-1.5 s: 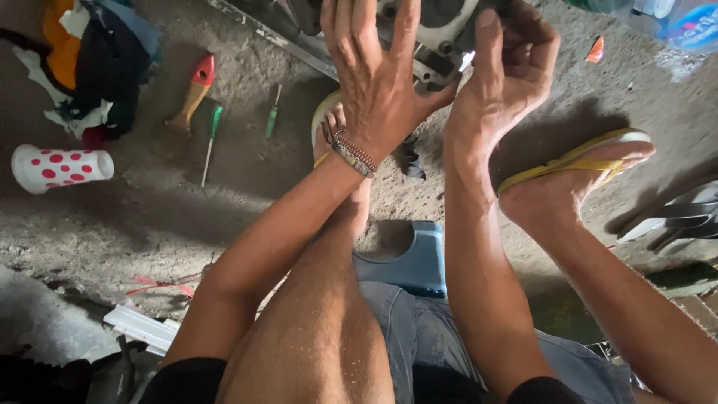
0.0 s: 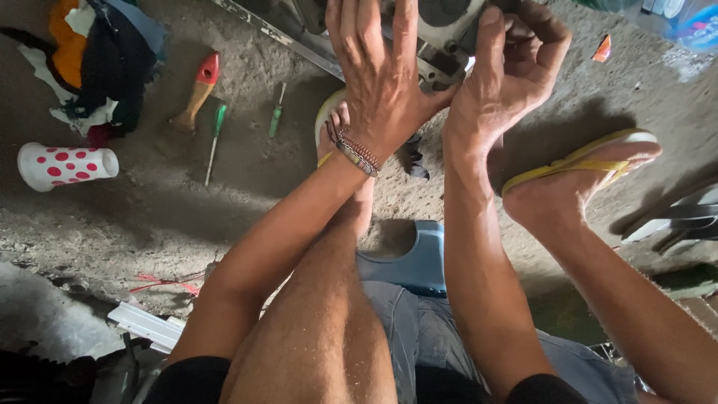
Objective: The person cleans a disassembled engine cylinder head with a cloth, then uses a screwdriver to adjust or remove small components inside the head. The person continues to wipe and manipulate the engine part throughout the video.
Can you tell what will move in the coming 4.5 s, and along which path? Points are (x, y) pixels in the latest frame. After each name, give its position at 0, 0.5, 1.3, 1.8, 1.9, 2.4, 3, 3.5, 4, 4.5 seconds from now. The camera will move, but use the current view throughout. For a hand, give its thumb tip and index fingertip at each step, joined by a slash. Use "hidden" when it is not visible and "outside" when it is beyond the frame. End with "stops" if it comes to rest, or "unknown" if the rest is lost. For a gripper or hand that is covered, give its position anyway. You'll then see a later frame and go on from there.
small dark cloth: (471, 34) (472, 34) (473, 32) (473, 31) (473, 31) (493, 16) (502, 12) (477, 37) (501, 13) (505, 73)
left hand: (488, 75)/outside (485, 77)/outside (484, 79)/outside (487, 71)/outside (486, 70)/outside (485, 72)/outside (491, 65)/outside (489, 72)/outside (492, 69)/outside (461, 86)/outside
right hand: (500, 17)/(521, 22) (497, 14)/(520, 19) (501, 14)/(513, 20) (500, 13)/(518, 21) (500, 10)/(516, 18) (491, 16)/(518, 22) (494, 23)/(509, 37) (507, 2)/(517, 32) (496, 17)/(509, 41) (533, 51)/(547, 40)

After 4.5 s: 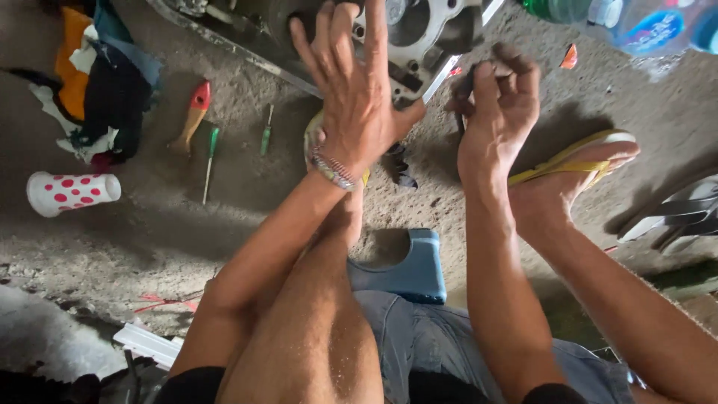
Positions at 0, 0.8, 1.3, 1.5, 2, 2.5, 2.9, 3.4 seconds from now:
metal engine cylinder head: (395, 40) (387, 46) (387, 50) (388, 47) (386, 51) (388, 52) (393, 54) (393, 76)
small dark cloth: (463, 88) (452, 59) (432, 60) (441, 55) (432, 55) (431, 54) (434, 58) hidden
left hand: (435, 99)/(372, 0) (408, 101)/(376, 8) (417, 111)/(378, 10) (416, 111)/(377, 8) (416, 107)/(380, 10) (415, 108)/(380, 14) (416, 107)/(380, 15) (408, 104)/(380, 49)
right hand: (485, 66)/(497, 56) (439, 53)/(444, 43) (442, 43)/(449, 45) (459, 44)/(465, 49) (449, 41)/(453, 43) (444, 44)/(448, 48) (441, 55)/(446, 57) (436, 56)/(456, 83)

